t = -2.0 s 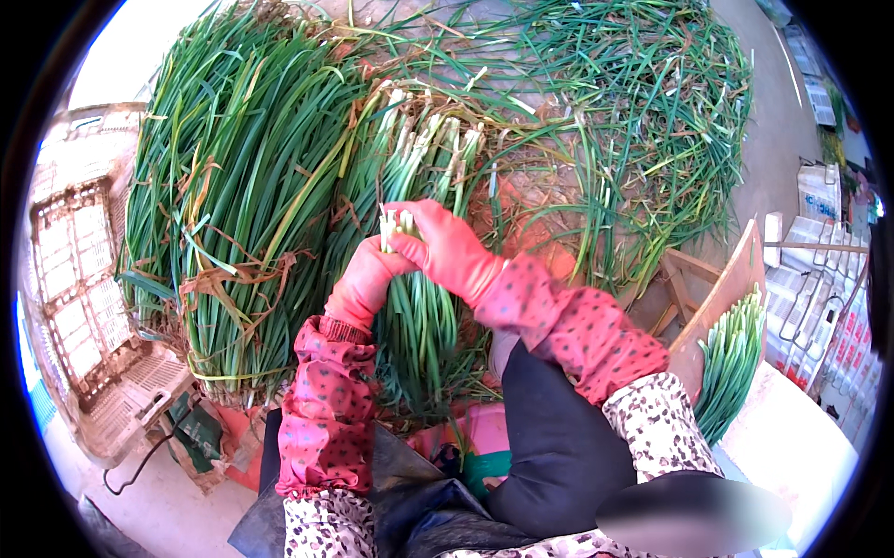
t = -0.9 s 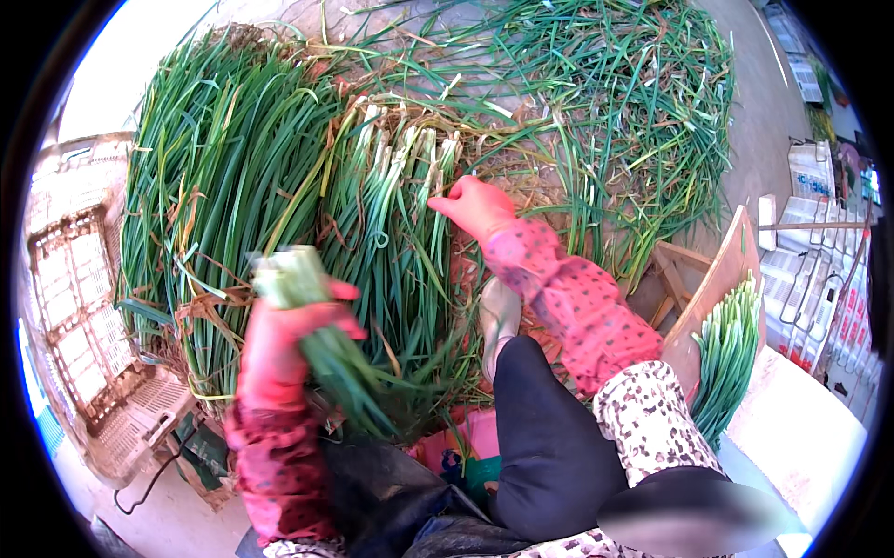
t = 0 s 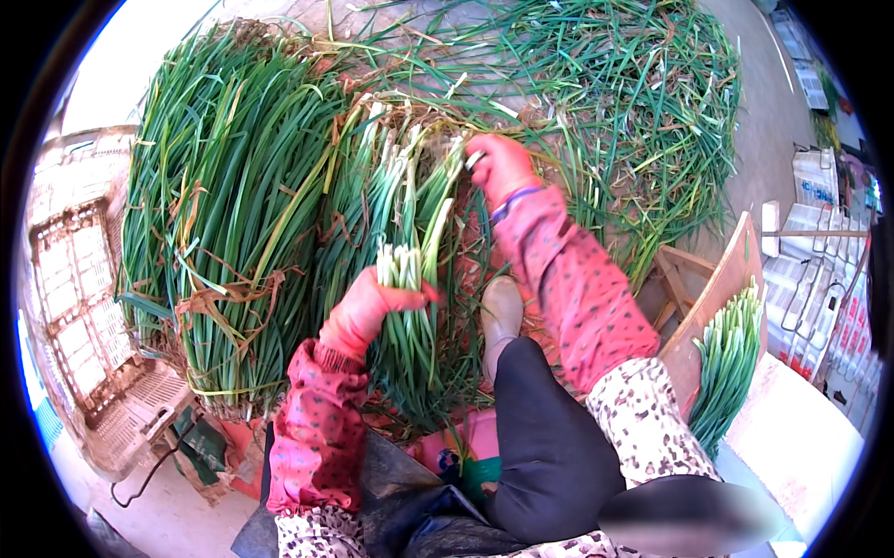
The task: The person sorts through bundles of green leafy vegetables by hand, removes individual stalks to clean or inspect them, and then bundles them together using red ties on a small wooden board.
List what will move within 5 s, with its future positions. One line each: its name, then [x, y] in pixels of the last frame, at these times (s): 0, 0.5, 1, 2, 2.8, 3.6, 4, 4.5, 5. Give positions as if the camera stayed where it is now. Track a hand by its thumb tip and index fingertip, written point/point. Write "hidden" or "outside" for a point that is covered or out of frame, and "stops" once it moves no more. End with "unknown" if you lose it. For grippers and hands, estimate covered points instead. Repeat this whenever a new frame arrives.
handful of green stalks: [408, 321] [382, 330] [382, 326] [388, 314] [408, 322] [445, 303] [483, 303] [431, 486] [385, 534]
single green stalk: [434, 244] [417, 246] [406, 244] [387, 241] hidden hidden hidden hidden hidden
left hand: [423, 304]/[430, 290] [388, 309]/[398, 291] [392, 293]/[396, 284] [376, 255]/[388, 247] [425, 299]/[442, 275] [417, 338]/[419, 315] [292, 336]/[289, 316] outside [402, 529]/[450, 523]
right hand: [473, 141]/[473, 145] [403, 259]/[405, 262] [418, 221]/[433, 234] [385, 286]/[404, 267] [511, 196]/[516, 191] [433, 219]/[455, 218] [596, 115]/[638, 136] [475, 497]/[565, 431] outside

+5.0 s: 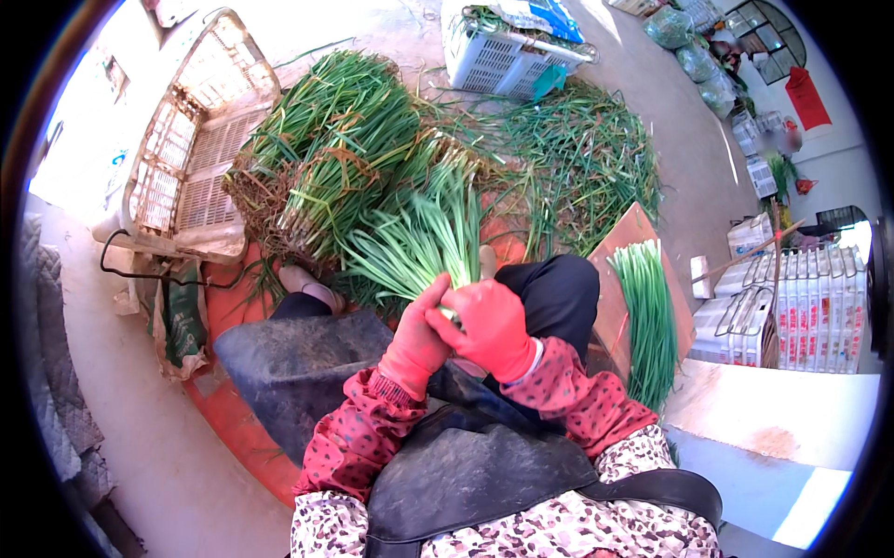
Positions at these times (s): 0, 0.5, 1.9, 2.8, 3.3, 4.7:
handful of green stalks: [430, 251] [394, 278] [307, 350] [314, 324] [335, 390] [336, 410]
left hand: [431, 277]/[466, 281] [429, 368]/[436, 354] [349, 438]/[349, 428] [339, 450]/[335, 421] [327, 505]/[326, 501] [330, 519]/[329, 516]
right hand: [434, 315]/[449, 301] [443, 345]/[438, 335] [324, 424]/[315, 406] [364, 382]/[359, 380] [456, 235]/[444, 231] [338, 299]/[330, 290]

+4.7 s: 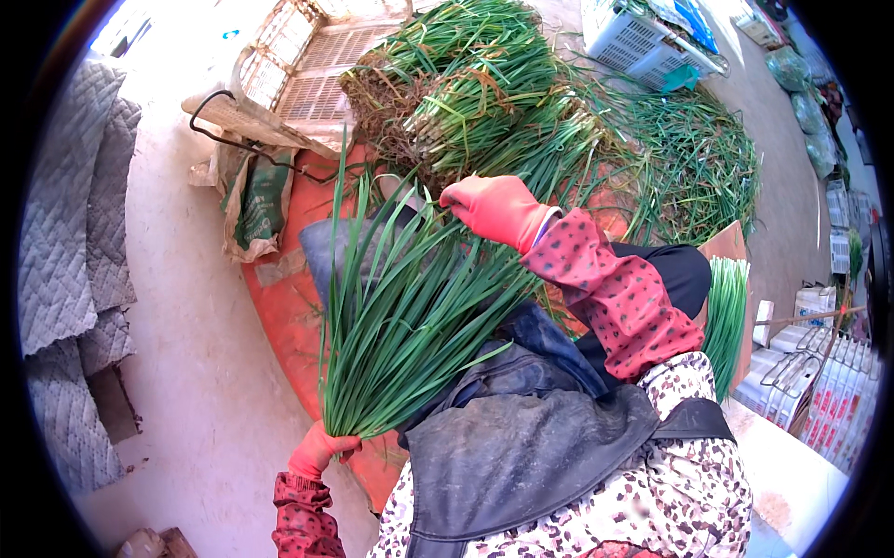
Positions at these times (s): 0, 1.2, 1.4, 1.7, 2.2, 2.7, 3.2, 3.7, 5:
handful of green stalks: [402, 328] [404, 324] [402, 322] [404, 315] [475, 152] [532, 162] [656, 354] [659, 347] [656, 341]
left hand: [358, 441]/[357, 438] [355, 437]/[360, 416] [356, 437]/[362, 416] [362, 431]/[367, 415] [397, 162]/[411, 122] [427, 61]/[493, 39] [659, 241]/[701, 240] [666, 233]/[693, 208] [668, 277]/[676, 276]
right hand: [450, 210]/[443, 200] [596, 153]/[590, 167] [578, 233]/[556, 211] [564, 236]/[560, 232] [553, 191]/[573, 112] [613, 199]/[622, 184] [704, 270]/[652, 251] [633, 393]/[631, 370] [692, 290]/[700, 254]

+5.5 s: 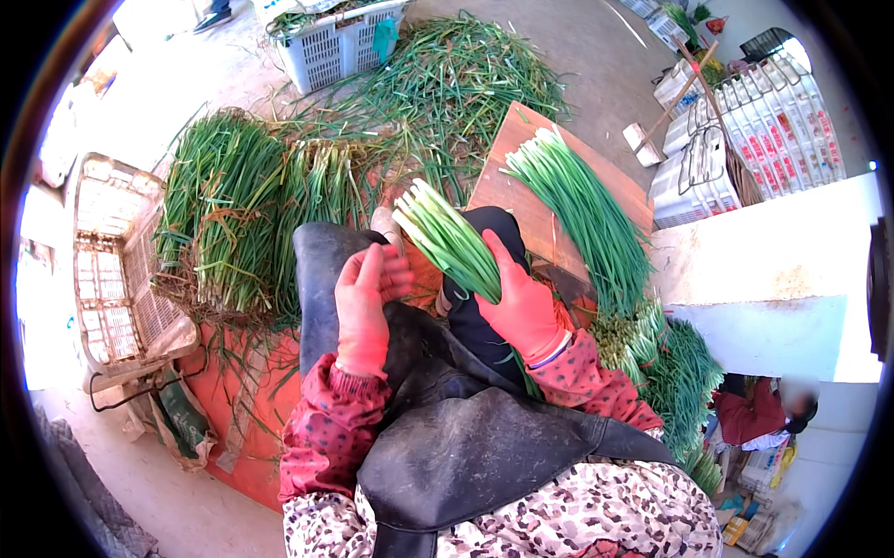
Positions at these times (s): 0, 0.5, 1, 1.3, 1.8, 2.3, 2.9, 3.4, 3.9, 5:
handful of green stalks: [461, 251] [466, 257] [477, 251] [491, 251] [604, 199] [577, 187] hidden hidden hidden hidden
large bundle of trimmed green stalks: [587, 212] [587, 212] [587, 212] [587, 212] [587, 212] [572, 208] [570, 213] [559, 232] [568, 228] [566, 222]
red tie: [556, 230] [556, 230] [556, 230] [556, 230] [556, 230] [556, 230] [556, 230] [546, 244] [536, 256] [539, 211]
left hand: [384, 246]/[396, 248] [445, 255]/[451, 260] [461, 252]/[461, 257] [470, 241]/[463, 233] [518, 169]/[510, 141] [537, 207]/[574, 170] [536, 201]/[570, 179] [517, 218]/[555, 186] [516, 211]/[554, 181] [529, 216]/[559, 177]
right hand: [481, 293]/[493, 234] [473, 311]/[500, 235] [479, 305]/[508, 239] [499, 298]/[519, 244] [602, 234]/[611, 210] [573, 201]/[573, 178] [572, 180]/[578, 177] [549, 194]/[550, 197] [535, 274]/[540, 276] [534, 215]/[541, 212]

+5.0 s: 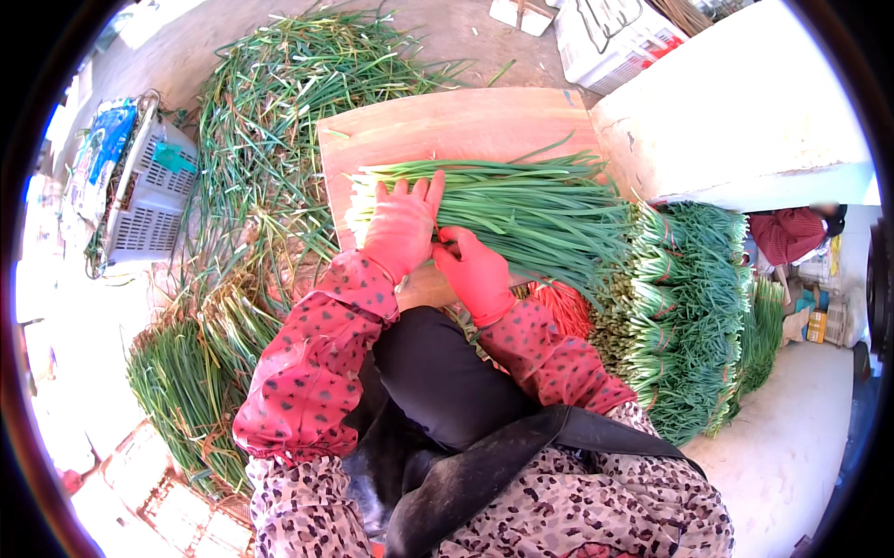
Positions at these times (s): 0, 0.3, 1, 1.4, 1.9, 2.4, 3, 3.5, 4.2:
large bundle of trimmed green stalks: [482, 216] [485, 215] [486, 216] [509, 220] [498, 230] [483, 236] [478, 238] [486, 226] [487, 230]
red tie: [439, 240] [441, 233] [442, 242] [443, 249] [428, 232] [456, 259] [466, 255] [461, 257] [446, 248]
left hand: [435, 243]/[436, 170] [437, 231]/[436, 167] [419, 154]/[420, 141] [413, 158]/[410, 158] [413, 221]/[407, 223] [420, 207]/[420, 212] [430, 216]/[431, 211] [424, 216]/[421, 213] [436, 273]/[408, 213]
right hand: [437, 248]/[443, 232] [435, 234]/[444, 235] [443, 222]/[448, 223] [441, 225]/[446, 223] [439, 237]/[448, 239] [435, 228]/[441, 226] [437, 221]/[448, 217] [435, 219]/[447, 215] [428, 212]/[428, 212]

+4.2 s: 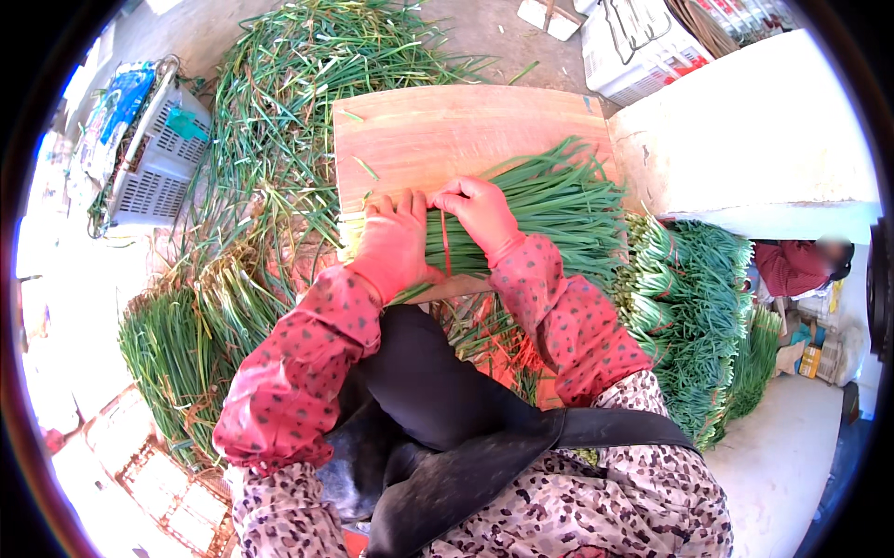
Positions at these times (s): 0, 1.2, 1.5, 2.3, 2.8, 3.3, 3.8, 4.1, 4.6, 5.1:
large bundle of trimmed green stalks: [489, 226] [549, 66] [496, 76] [484, 163] [483, 164] [490, 165] [476, 188] [462, 191] [462, 173] [464, 172]
red tie: [446, 240] hidden hidden [453, 206] [440, 209] hidden hidden hidden [456, 187] [452, 190]
thin green leaf: hidden hidden hidden hidden hidden hidden hidden hidden [375, 238] [317, 247]
left hand: [433, 265]/[412, 202] [425, 113]/[459, 115] [396, 141]/[425, 144] [449, 240]/[399, 192] [449, 273]/[392, 199] [440, 236]/[421, 189] [478, 230]/[461, 187] [467, 204]/[439, 157] [359, 250]/[354, 237] [243, 275]/[245, 278]
right hand: [432, 203]/[432, 203] [466, 194]/[479, 144] [450, 212]/[452, 173] [461, 233]/[459, 239] [467, 223]/[462, 215] [463, 217]/[466, 227] [467, 158]/[460, 169] [467, 167]/[467, 179] [448, 132]/[440, 145] [441, 131]/[434, 144]

